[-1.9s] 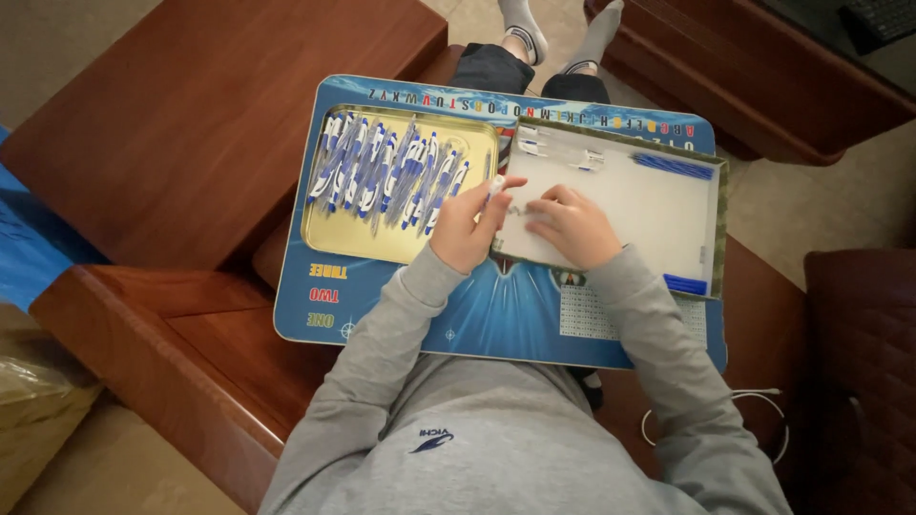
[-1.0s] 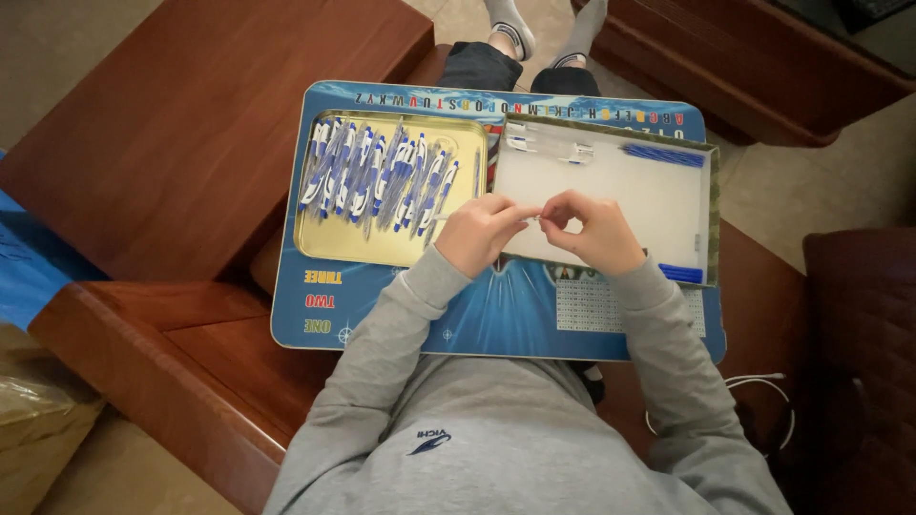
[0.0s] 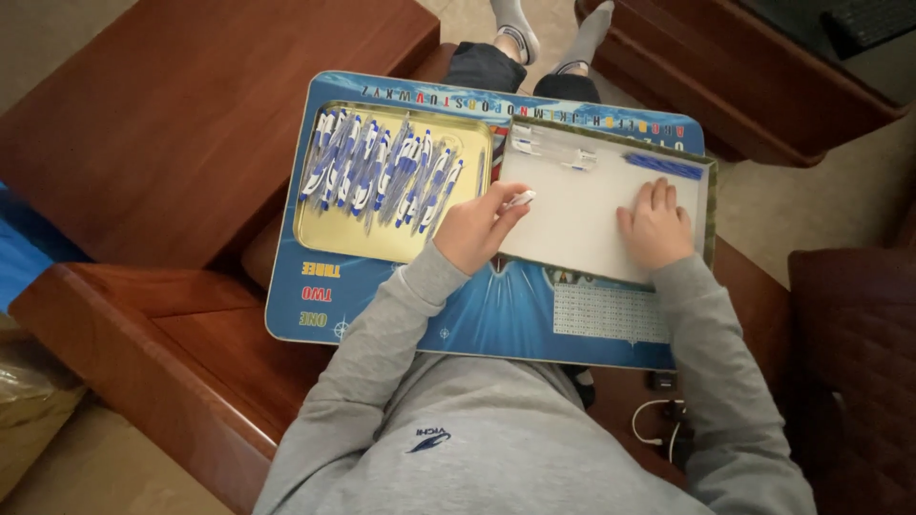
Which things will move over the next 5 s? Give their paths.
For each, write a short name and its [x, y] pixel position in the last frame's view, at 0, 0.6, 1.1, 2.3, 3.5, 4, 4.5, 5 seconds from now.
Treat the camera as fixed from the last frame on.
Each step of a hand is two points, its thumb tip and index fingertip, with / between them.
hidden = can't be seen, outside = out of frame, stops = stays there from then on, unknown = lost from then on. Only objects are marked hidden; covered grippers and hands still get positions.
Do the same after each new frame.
clear pen barrel with white clip: [517, 200] [519, 201] [519, 203] [514, 207] [504, 205] [518, 217] [518, 220] [513, 212]
blue ink refill: hidden hidden hidden [631, 174] [551, 220] [597, 202] [568, 209] hidden
left hand: [525, 212]/[523, 190] [525, 214]/[526, 193] [524, 215]/[525, 193] [523, 213]/[532, 196] [519, 204]/[524, 196] [535, 218]/[538, 212] [538, 222]/[539, 207] [531, 217]/[531, 205]
right hand: [619, 210]/[647, 186] [617, 201]/[654, 178] [617, 201]/[651, 177] [627, 198]/[624, 182] [564, 234]/[558, 224] [566, 209]/[557, 202] [551, 216]/[546, 195] [679, 216]/[681, 217]

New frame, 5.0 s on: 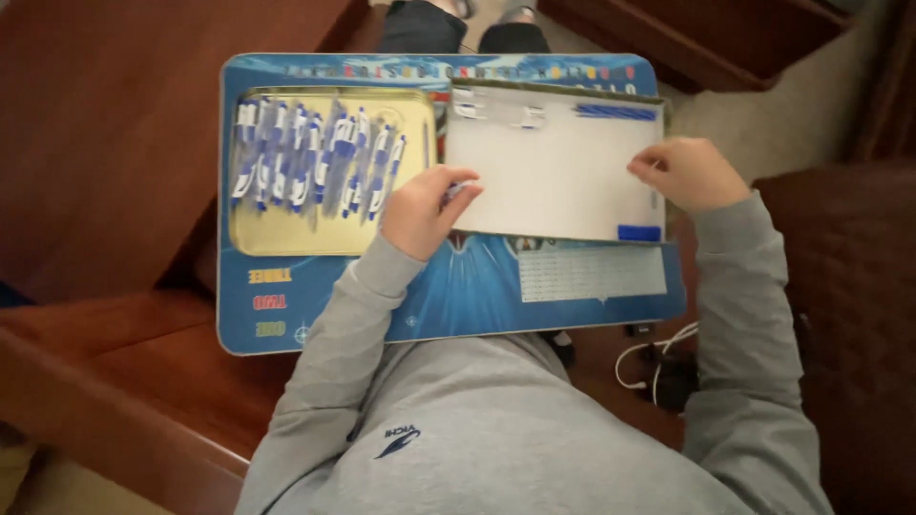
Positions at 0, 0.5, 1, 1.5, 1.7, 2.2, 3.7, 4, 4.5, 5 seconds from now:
clear pen barrel with white clip: [457, 189] [463, 194] [463, 201] [461, 209] [462, 209] [463, 211] [456, 203] [451, 196] hidden hidden
blue pen plunger: hidden [633, 229] [536, 188] [515, 194] [513, 195] [507, 199] hidden [469, 185] hidden hidden
left hand: [476, 192]/[475, 179] [482, 197]/[478, 182] [490, 201]/[489, 187] [493, 203]/[497, 190] [494, 204]/[495, 192] [491, 206]/[493, 195] [490, 203]/[486, 188] [485, 194]/[479, 172] [443, 178]/[436, 211] [432, 180]/[423, 215]
right hand: [632, 166]/[635, 165] [627, 232]/[632, 233] [535, 194]/[535, 170] [519, 194]/[527, 177] [524, 191]/[533, 177] [513, 197]/[521, 184] [496, 225]/[480, 188] [505, 217]/[494, 169] [502, 215]/[481, 202] [497, 220]/[475, 212]

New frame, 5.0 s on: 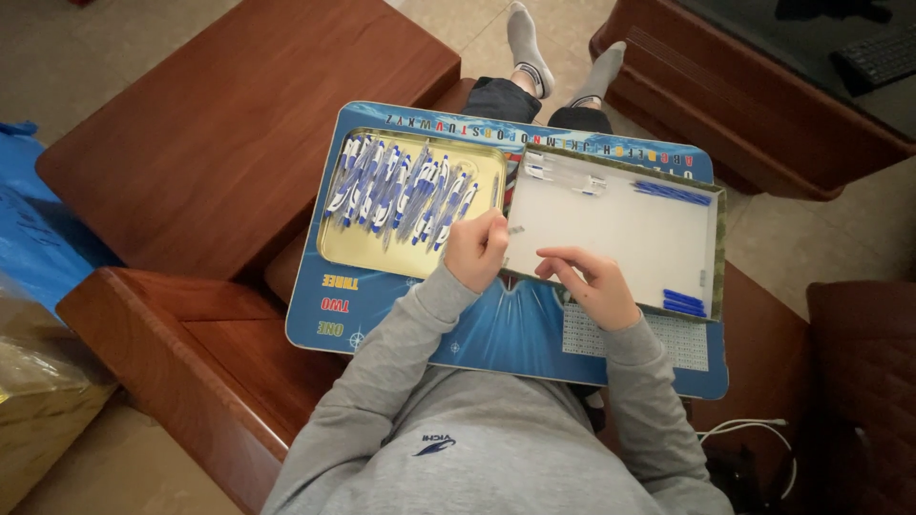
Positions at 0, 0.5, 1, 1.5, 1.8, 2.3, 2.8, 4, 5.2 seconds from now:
clear pen barrel with white clip: hidden hidden hidden hidden hidden hidden hidden [571, 181] [547, 245]
left hand: [505, 217]/[490, 246] [498, 211]/[489, 246] [498, 207]/[490, 237] [432, 163]/[414, 137] [362, 169]/[348, 139] [370, 180]/[371, 167] [372, 173]/[365, 161] [560, 271]/[567, 263] [556, 249]/[547, 256]
right hand: [555, 263]/[536, 253] [552, 263]/[533, 253] [549, 264]/[531, 255] [547, 264]/[528, 254] [546, 263]/[529, 254] [554, 262]/[536, 250] [613, 251]/[600, 239] [577, 214]/[577, 192] [608, 220]/[606, 208]

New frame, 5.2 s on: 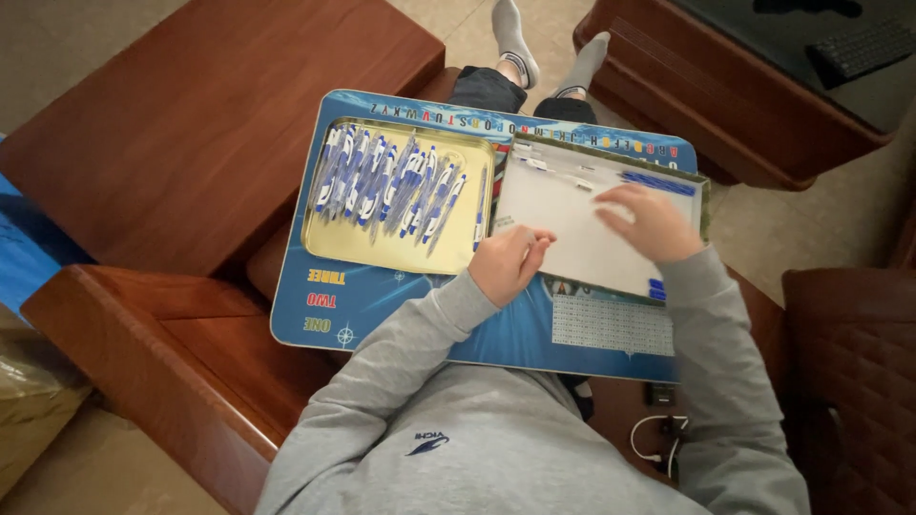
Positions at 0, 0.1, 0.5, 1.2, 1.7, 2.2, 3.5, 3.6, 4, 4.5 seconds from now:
clear pen barrel with white clip: [540, 240] [547, 234] [568, 222] [550, 210] [520, 241] [495, 234] [538, 248] stops
left hand: [549, 244]/[539, 252] [546, 248]/[535, 253] [546, 241]/[562, 213] [542, 234]/[538, 225] [538, 242]/[536, 241] [568, 258]/[583, 232] [562, 246]/[571, 225] stops
right hand: [598, 214]/[595, 202] [629, 201]/[631, 190] [678, 212]/[685, 209] [684, 275]/[689, 265] [675, 239]/[682, 237] [576, 264]/[578, 251] [596, 213]/[613, 184] [595, 212]/[612, 184] [601, 211]/[627, 187] [625, 205]/[631, 193]

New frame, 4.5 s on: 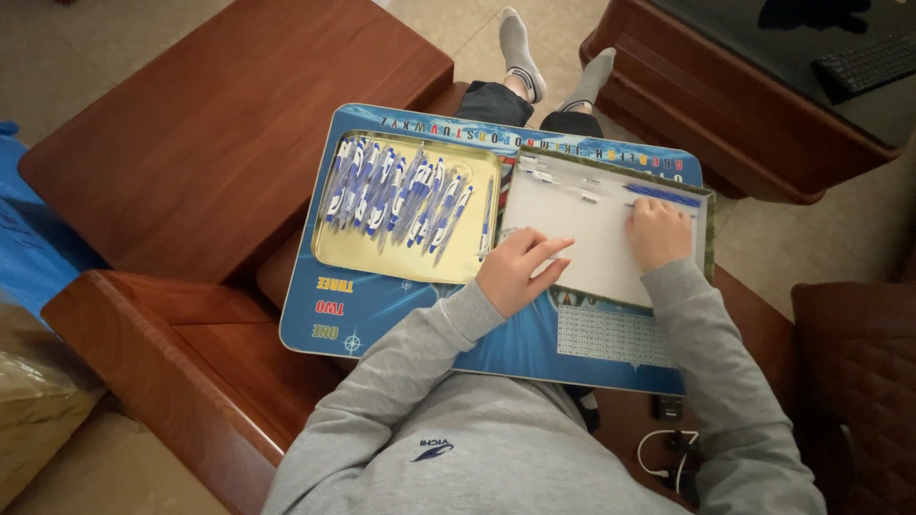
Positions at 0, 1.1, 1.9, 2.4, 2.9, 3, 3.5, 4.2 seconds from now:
blue ink refill: [660, 212] [601, 260] [603, 263] [602, 260] [605, 244] [605, 242] [567, 259] hidden
left hand: [565, 258]/[574, 240] [561, 253]/[564, 249] [565, 258]/[568, 255] [564, 260]/[566, 257] [559, 252]/[555, 249] [560, 251]/[555, 251] [569, 262]/[567, 252] [574, 270]/[575, 261]
right hand: [630, 217]/[636, 205] [587, 265]/[578, 258] [582, 268]/[575, 259] [585, 265]/[580, 256] [656, 244]/[645, 238] [659, 243]/[645, 236] [614, 266]/[605, 243] [669, 304]/[671, 298]

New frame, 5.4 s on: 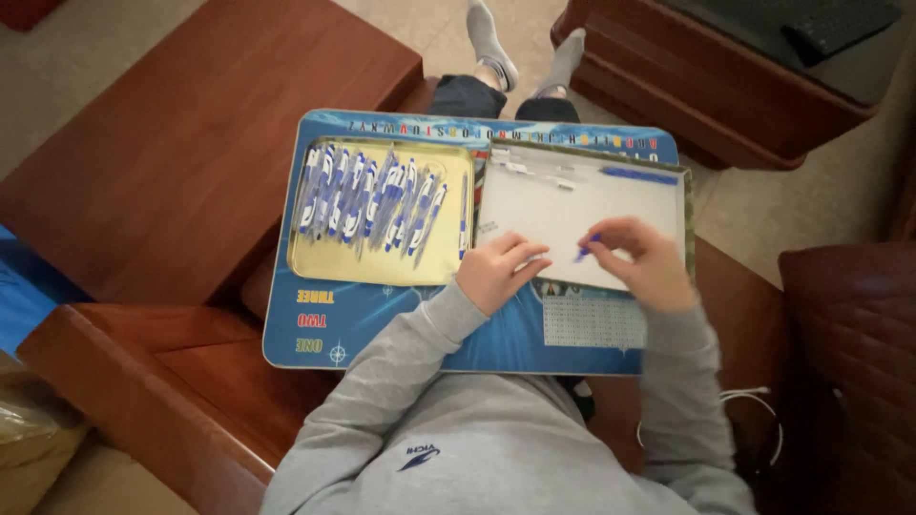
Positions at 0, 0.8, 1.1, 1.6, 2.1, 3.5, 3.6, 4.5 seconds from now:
clear pen barrel with white clip: [524, 263] [516, 254] [519, 251] [518, 255] [516, 258] [506, 284] [505, 287] [502, 273]
blue pen plunger: [588, 246] [560, 244] [556, 245] [550, 246] [541, 248] hidden hidden hidden
left hand: [547, 257]/[548, 251] [543, 249]/[548, 240] [542, 248]/[546, 239] [546, 250]/[546, 240] [546, 251]/[546, 241] [522, 272]/[525, 261] [523, 283]/[526, 260] [516, 263]/[518, 246]
right hand: [588, 250]/[587, 227] [563, 245]/[566, 231] [571, 244]/[567, 238] [553, 246]/[558, 234] [558, 242]/[552, 252] [555, 238]/[538, 239] [553, 238]/[538, 239] [539, 242]/[527, 244]

